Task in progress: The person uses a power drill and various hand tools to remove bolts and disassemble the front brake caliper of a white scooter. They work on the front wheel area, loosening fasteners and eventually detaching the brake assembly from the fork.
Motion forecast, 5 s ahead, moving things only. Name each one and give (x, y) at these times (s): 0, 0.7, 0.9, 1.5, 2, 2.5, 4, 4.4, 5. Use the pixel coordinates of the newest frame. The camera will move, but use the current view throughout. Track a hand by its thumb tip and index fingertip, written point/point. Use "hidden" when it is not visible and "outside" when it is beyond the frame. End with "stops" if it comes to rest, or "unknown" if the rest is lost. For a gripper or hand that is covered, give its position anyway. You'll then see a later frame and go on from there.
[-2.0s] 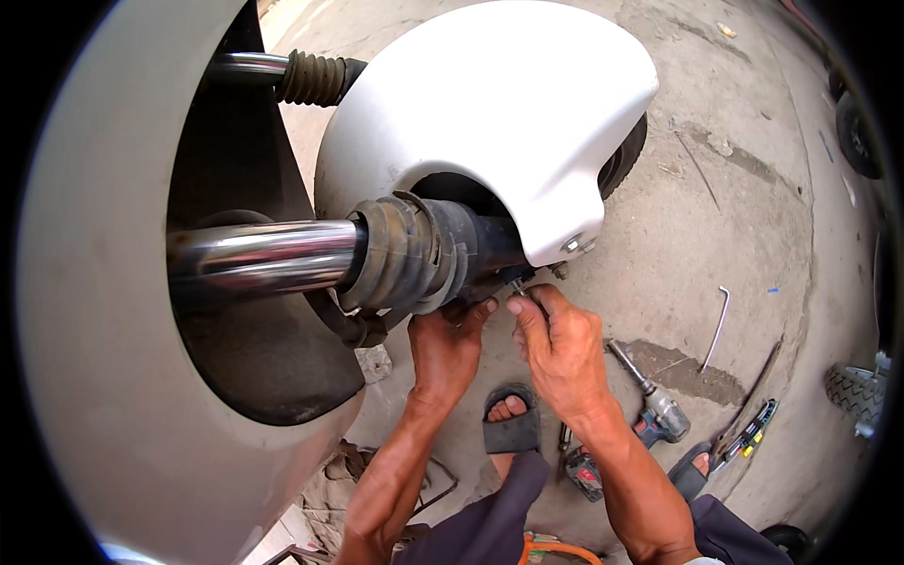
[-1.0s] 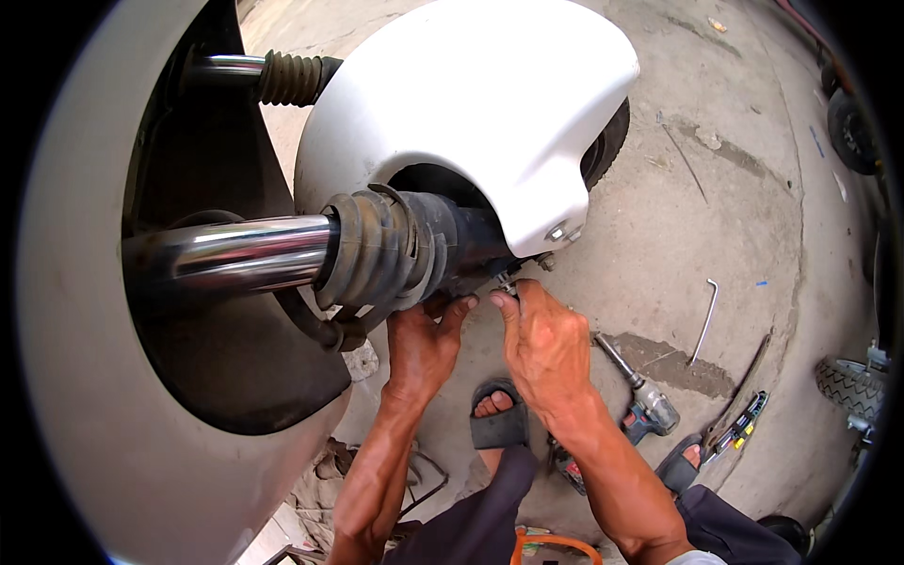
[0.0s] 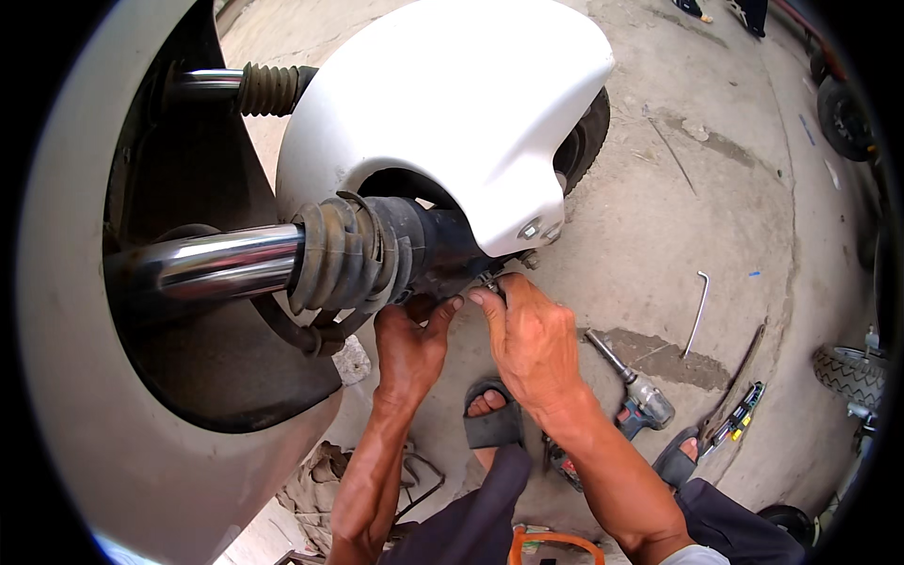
long steel socket: (607, 355) (607, 355) (607, 355) (607, 355) (607, 355) (607, 355) (617, 352) (592, 359) (583, 371)
dusty brake caliper: (435, 294) (439, 288) (441, 288) (435, 288) (437, 288) (431, 279) (443, 268) (442, 271) (444, 277)
left hand: (453, 305)/(431, 271) (466, 296)/(446, 270) (471, 297)/(454, 271) (460, 303)/(445, 274) (462, 296)/(451, 269) (484, 291)/(467, 262) (489, 294)/(473, 280) (487, 300)/(465, 276) (487, 300)/(467, 275)
right hand: (481, 285)/(506, 296) (488, 284)/(502, 298) (506, 267)/(488, 309) (484, 283)/(497, 301) (484, 291)/(509, 287) (520, 267)/(504, 304) (619, 363)/(626, 357) (599, 368)/(603, 359) (581, 381)/(586, 373)

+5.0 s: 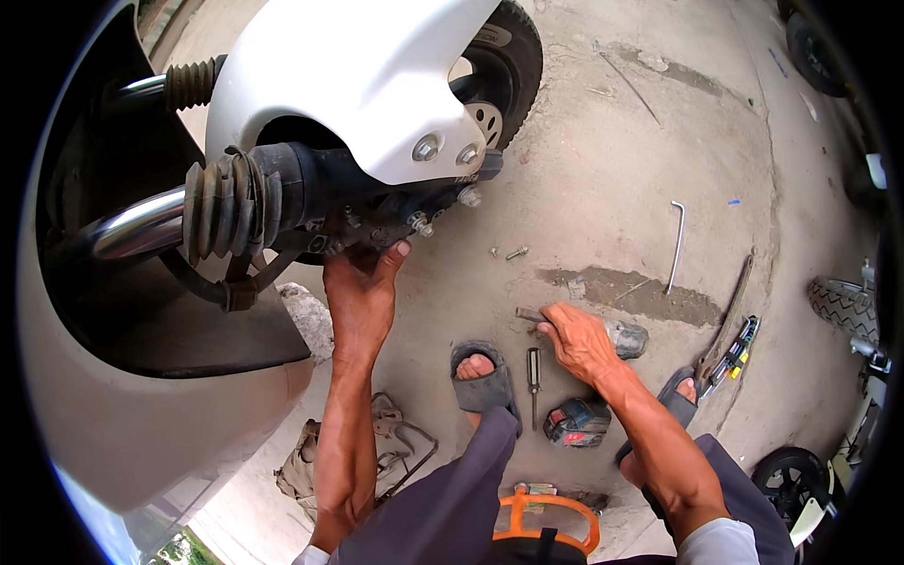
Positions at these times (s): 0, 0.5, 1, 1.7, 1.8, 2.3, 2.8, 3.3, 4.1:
cordless impact wrench: (605, 380) (587, 374) (613, 370) (571, 357) (570, 351) (572, 340) (561, 374) (593, 353) (592, 339)
long steel socket: (549, 319) (553, 386) (656, 401) (623, 357) (606, 329) (614, 296) (581, 341) (494, 361) (417, 267)
left hand: (404, 245)/(381, 222) (416, 250)/(385, 218) (421, 238)/(381, 203) (414, 256)/(379, 224) (411, 254)/(371, 220) (418, 306)/(364, 275) (557, 352)/(554, 328) (558, 330)/(558, 328) (367, 253)/(329, 224)
right hand: (540, 328)/(545, 319) (539, 384)/(550, 369) (647, 434)/(645, 397) (643, 328)/(621, 359) (628, 304)/(610, 333) (588, 294)/(579, 294) (603, 333)/(581, 340) (492, 356)/(485, 319) (426, 294)/(433, 260)

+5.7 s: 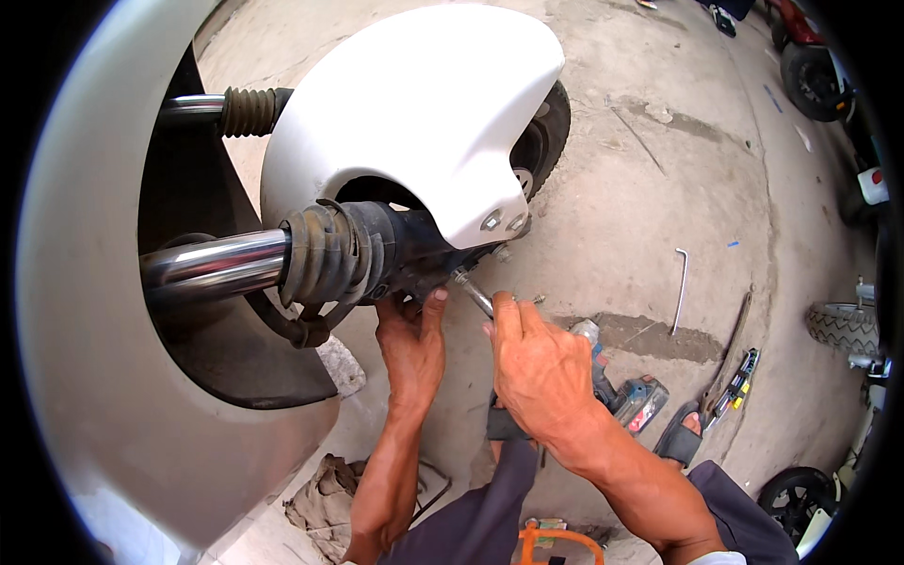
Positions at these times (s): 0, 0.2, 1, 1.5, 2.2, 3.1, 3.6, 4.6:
long steel socket: (492, 308) (502, 323) (522, 315) (545, 367) (592, 353) (547, 349) (533, 312) (522, 301)
silver flange bolt: (537, 299) (537, 299) (537, 299) (537, 299) (534, 309) (495, 326) (472, 275) (478, 272)
left hand: (442, 290)/(404, 271) (441, 304)/(418, 290) (484, 288)/(507, 284) (531, 315)/(526, 296) (546, 318)/(546, 308) (519, 321)/(523, 319) (497, 279)/(503, 276) (419, 278)/(425, 250)
right hand: (490, 322)/(507, 306) (507, 305)/(492, 325) (524, 313)/(523, 336) (551, 369)/(537, 375) (596, 361)/(598, 351) (556, 356)/(546, 356) (541, 330)/(539, 318) (523, 319)/(532, 299)

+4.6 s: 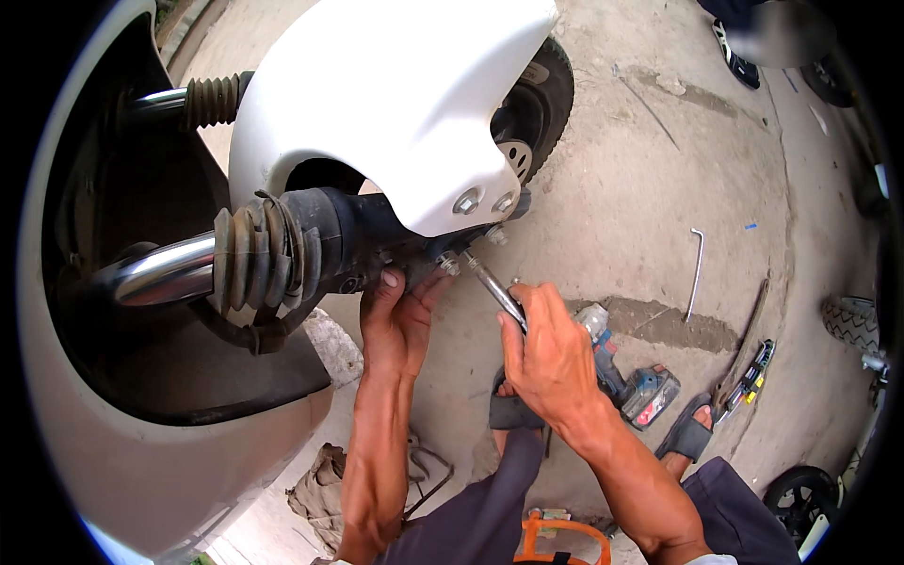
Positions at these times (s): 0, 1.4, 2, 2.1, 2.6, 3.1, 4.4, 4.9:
long steel socket: (506, 299) (543, 290) (535, 297) (534, 292) (527, 316) (519, 310) (510, 301) (510, 300)
silver flange bolt: (470, 260) (487, 248) (484, 252) (485, 254) (475, 259) stops
dusty brake caliper: (410, 268) (436, 261) (424, 263) (423, 263) (406, 268) stops
left hand: (386, 275)/(398, 241) (466, 258)/(477, 235) (430, 263)/(468, 250) (432, 267)/(472, 249) (493, 273)/(497, 261) (498, 279)/(505, 274) (495, 282)/(506, 278) (499, 272)/(511, 273)
right hand: (507, 320)/(518, 297) (549, 301)/(544, 302) (535, 299)/(540, 297) (536, 296)/(547, 286) (522, 313)/(528, 302) (530, 314)/(517, 315) (518, 304)/(507, 339) (523, 313)/(522, 322)

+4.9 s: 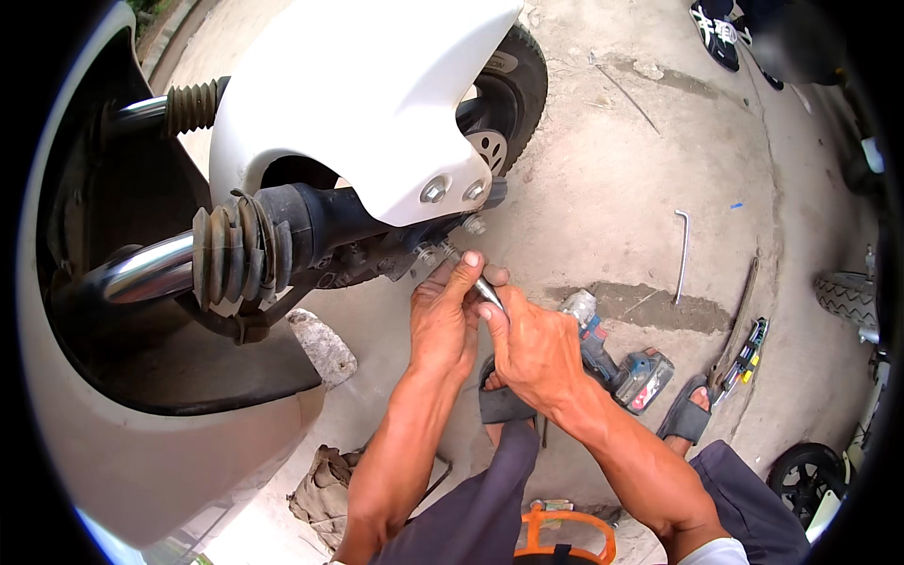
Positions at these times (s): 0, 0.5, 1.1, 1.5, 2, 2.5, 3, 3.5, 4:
cordless impact wrench: (606, 357) (606, 357) (596, 344) (602, 355) (570, 417) (549, 403) (565, 425) (569, 412) (566, 410)
long steel socket: (483, 287) (488, 297) (509, 307) (490, 328) (468, 330) (449, 321) (470, 334) (478, 320) (471, 319)
left hand: (471, 260)/(485, 260) (468, 266)/(482, 263) (506, 280)/(504, 283) (455, 303)/(471, 310) (426, 301)/(446, 306) (448, 310)/(451, 315) (481, 332)/(486, 331) (447, 314)/(456, 311) (383, 290)/(358, 262)
right hand: (496, 299)/(498, 308) (493, 297)/(482, 322) (574, 341)/(589, 314) (594, 370)/(613, 323) (534, 430)/(537, 402) (533, 407)/(521, 360) (533, 420)/(545, 380) (536, 406)/(543, 371) (534, 407)/(545, 399)

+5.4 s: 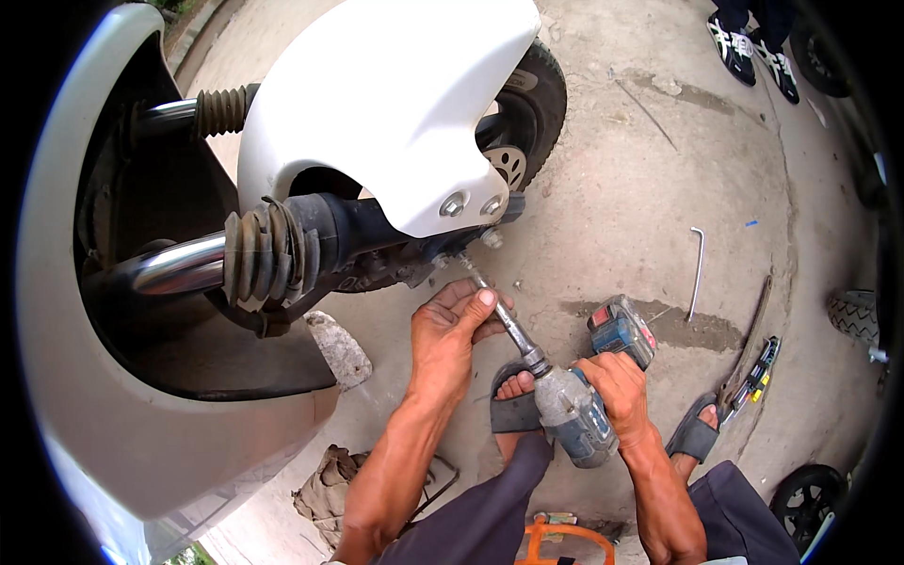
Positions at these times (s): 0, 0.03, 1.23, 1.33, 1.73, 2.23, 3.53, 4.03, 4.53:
cordless impact wrench: (593, 391) (595, 390) (604, 377) (616, 384) (613, 370) (620, 387) stops
long steel socket: (510, 322) (510, 320) (506, 306) (505, 305) (507, 304) (593, 319) (635, 327) stops
L-shaped hex key: (698, 273) (698, 273) (698, 273) (698, 273) (698, 273) (701, 269) (536, 121) (516, 273) (495, 308)
dusty brake caliper: (400, 266) (400, 266) (400, 266) (400, 266) (400, 266) (400, 266) (435, 245) (421, 254) (421, 254)
scooter front wheel with white fender and fork: (403, 133) (403, 133) (403, 133) (403, 133) (403, 133) (403, 133) (395, 135) (391, 139) (367, 130)
left hand: (493, 291)/(493, 286) (493, 290)/(493, 286) (420, 283)/(381, 257) (426, 281)/(386, 254) (524, 297)/(533, 285) (587, 350)/(574, 312) (394, 284)/(333, 277) (368, 269)/(321, 258) (360, 291)/(317, 275)
right hand: (582, 384)/(582, 367) (584, 382)/(585, 365) (592, 373)/(589, 347) (605, 380)/(600, 355) (599, 375)/(597, 359) (694, 276)/(713, 258) (528, 104)/(522, 104) (517, 282)/(502, 276) (498, 309)/(481, 326)

